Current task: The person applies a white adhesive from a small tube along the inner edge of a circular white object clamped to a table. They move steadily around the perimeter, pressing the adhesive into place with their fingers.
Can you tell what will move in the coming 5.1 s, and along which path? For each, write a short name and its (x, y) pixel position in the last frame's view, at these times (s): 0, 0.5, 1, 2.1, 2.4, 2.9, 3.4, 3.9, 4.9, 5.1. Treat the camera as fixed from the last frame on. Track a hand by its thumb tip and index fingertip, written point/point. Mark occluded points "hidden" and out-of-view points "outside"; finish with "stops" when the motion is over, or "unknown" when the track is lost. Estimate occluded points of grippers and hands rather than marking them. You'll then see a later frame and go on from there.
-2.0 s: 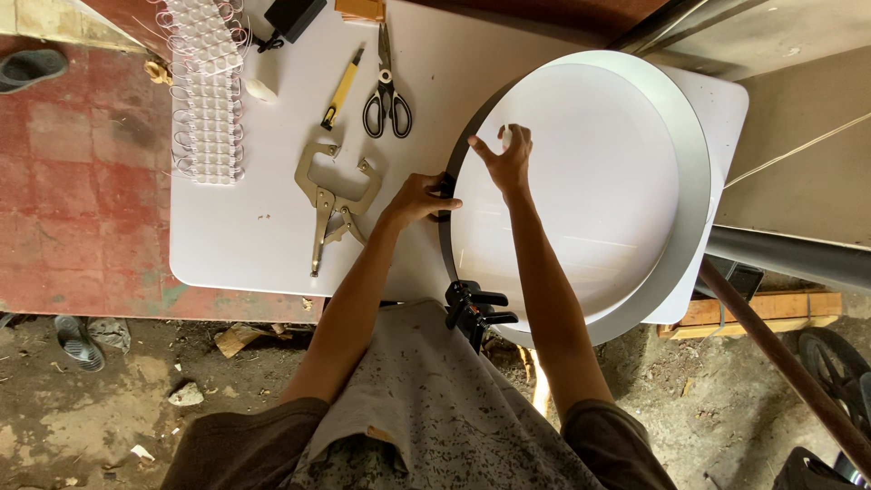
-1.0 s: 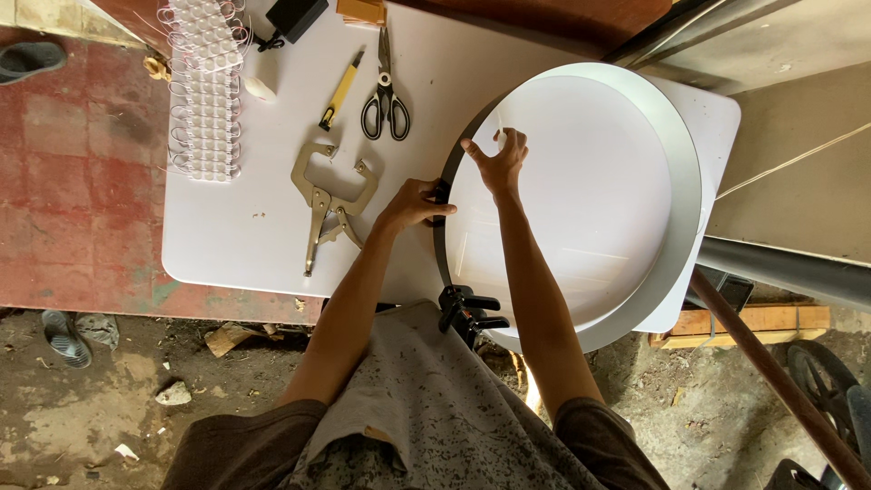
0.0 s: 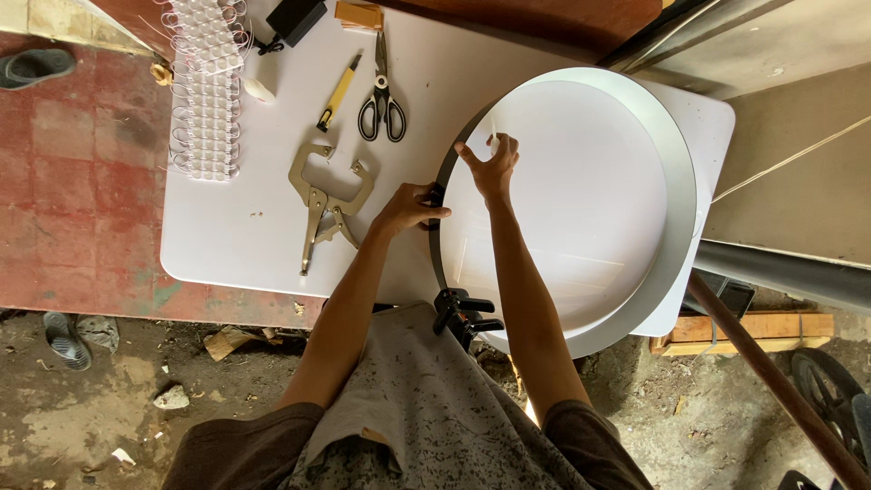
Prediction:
small white glue tube: (494, 142) (479, 158) (476, 183) (459, 192) (492, 155) (465, 179) (462, 183) (459, 187) (456, 196) (470, 195)
left hand: (451, 215)/(437, 185) (451, 216)/(437, 188) (446, 204)/(436, 187) (460, 165)/(445, 161) (466, 173)/(447, 162) (450, 164)/(442, 162) (453, 183)/(439, 156) (452, 189)/(440, 173) stops
right hand: (455, 145)/(490, 145) (454, 147)/(472, 163) (453, 180)/(466, 189) (441, 202)/(451, 196) (474, 144)/(476, 155) (439, 184)/(453, 177) (440, 196)/(452, 182) (435, 204)/(448, 188) (428, 213)/(445, 193) (445, 204)/(460, 189)

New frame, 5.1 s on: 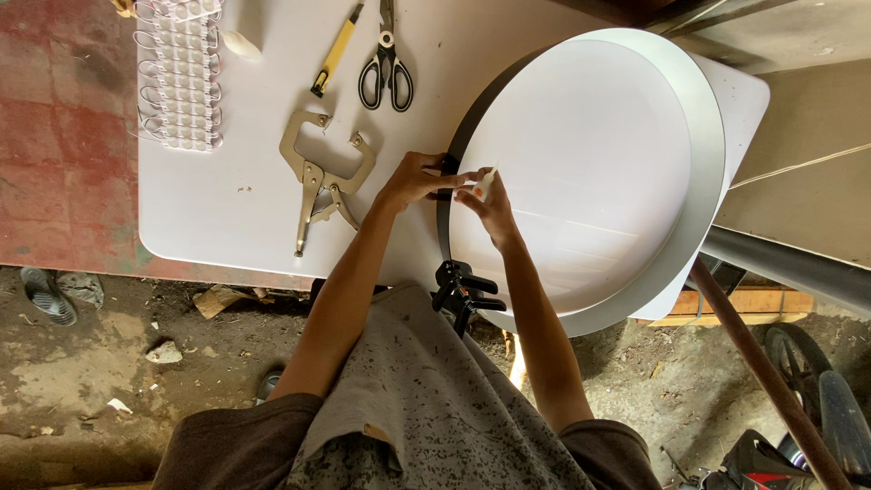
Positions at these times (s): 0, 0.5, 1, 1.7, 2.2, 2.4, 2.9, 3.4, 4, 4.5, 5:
small white glue tube: (485, 184) (463, 192) (462, 192) (462, 194) (461, 195) (460, 194) (460, 195) (506, 198) (508, 174) (514, 163) (511, 154)
right hand: (457, 192)/(474, 176) (441, 205)/(453, 190) (449, 204)/(454, 194) (441, 207)/(451, 198) (439, 208)/(449, 197) (440, 206)/(448, 195) (439, 208)/(447, 197) (508, 197)/(506, 180) (509, 176)/(504, 166) (510, 166)/(507, 150) (508, 157)/(503, 143)

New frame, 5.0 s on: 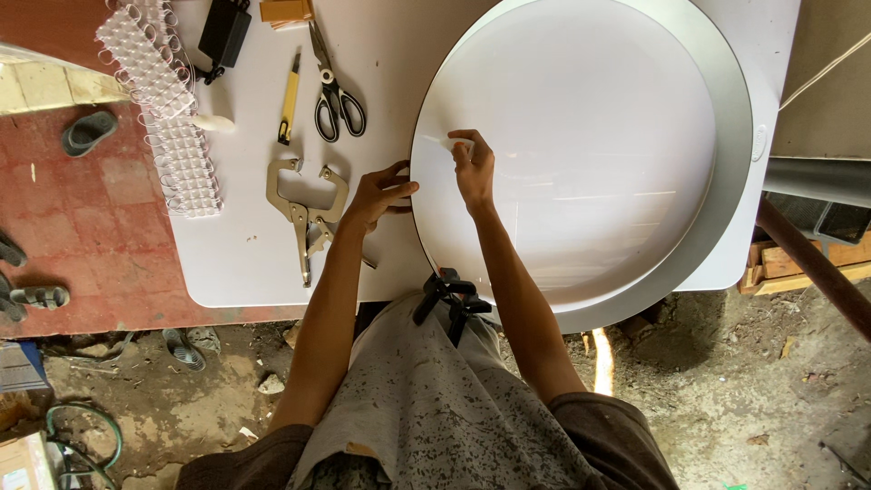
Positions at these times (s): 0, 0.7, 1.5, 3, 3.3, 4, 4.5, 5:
small white glue tube: (459, 146) (454, 143) (450, 144) (488, 232) (477, 230) (477, 236) (475, 242) (472, 243)
right hand: (456, 150)/(449, 137) (453, 150)/(446, 136) (449, 151)/(442, 138) (479, 235)/(487, 226) (467, 234)/(474, 225) (467, 242)/(471, 228) (463, 248)/(468, 234) (461, 248)/(467, 235)

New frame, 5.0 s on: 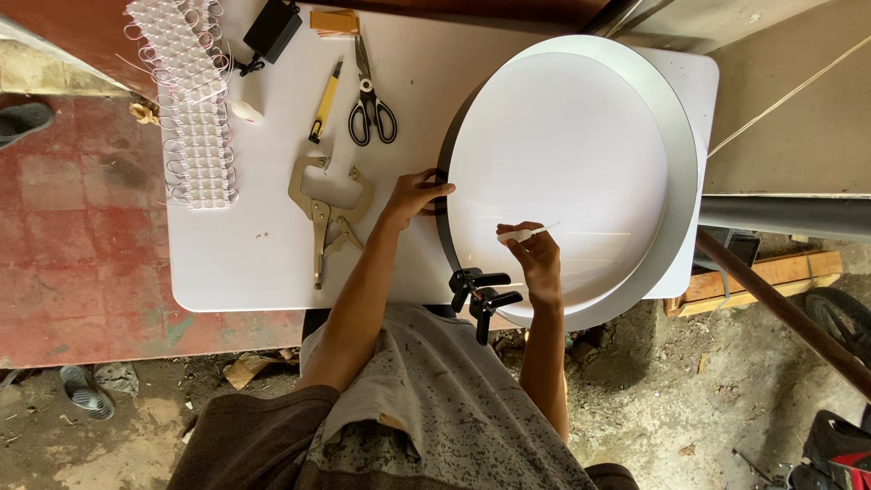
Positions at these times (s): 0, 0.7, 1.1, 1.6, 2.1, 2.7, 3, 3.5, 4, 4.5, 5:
small white glue tube: (517, 235) (518, 237) (517, 236) (517, 236) (507, 224) (485, 151) (480, 143) (478, 146) (459, 156) (454, 165) (455, 194)
left hand: (460, 184)/(438, 168) (459, 184)/(438, 168) (460, 185)/(438, 169) (461, 183)/(439, 168) (464, 181)/(440, 166) (461, 188)/(438, 170) (460, 189)/(438, 169) (457, 189)/(434, 173) (456, 189)/(439, 177) (424, 196)/(437, 203) (415, 184)/(437, 188)
right hand: (507, 240)/(513, 229) (508, 241)/(515, 229) (508, 241)/(514, 229) (505, 240)/(512, 229) (498, 229)/(499, 214) (460, 147)/(477, 150) (445, 145)/(472, 142) (445, 145)/(472, 146) (442, 173)/(453, 163) (442, 179)/(449, 167) (441, 208)/(452, 192)

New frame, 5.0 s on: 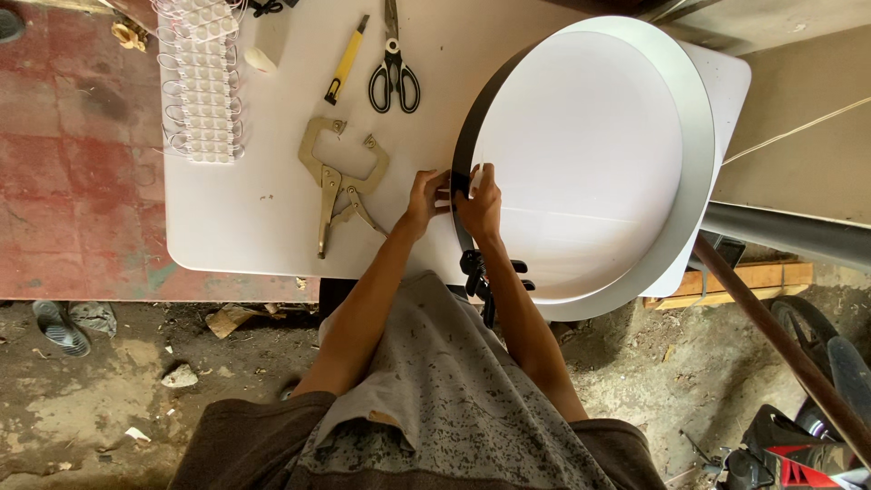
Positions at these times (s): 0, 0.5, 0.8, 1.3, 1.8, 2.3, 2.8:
small white glue tube: (475, 178) (480, 180) (485, 172) (488, 157) (480, 181) (484, 168) (479, 173)
left hand: (436, 164)/(455, 168) (448, 168)/(458, 170) (441, 164)/(456, 167) (441, 162)/(456, 166) (452, 136)/(461, 140) (434, 163)/(453, 171) (431, 153)/(452, 157)
right hand: (459, 191)/(473, 177) (460, 189)/(475, 176) (466, 185)/(481, 171) (468, 164)/(484, 157) (459, 185)/(476, 180) (460, 181)/(478, 168) (462, 193)/(472, 171)

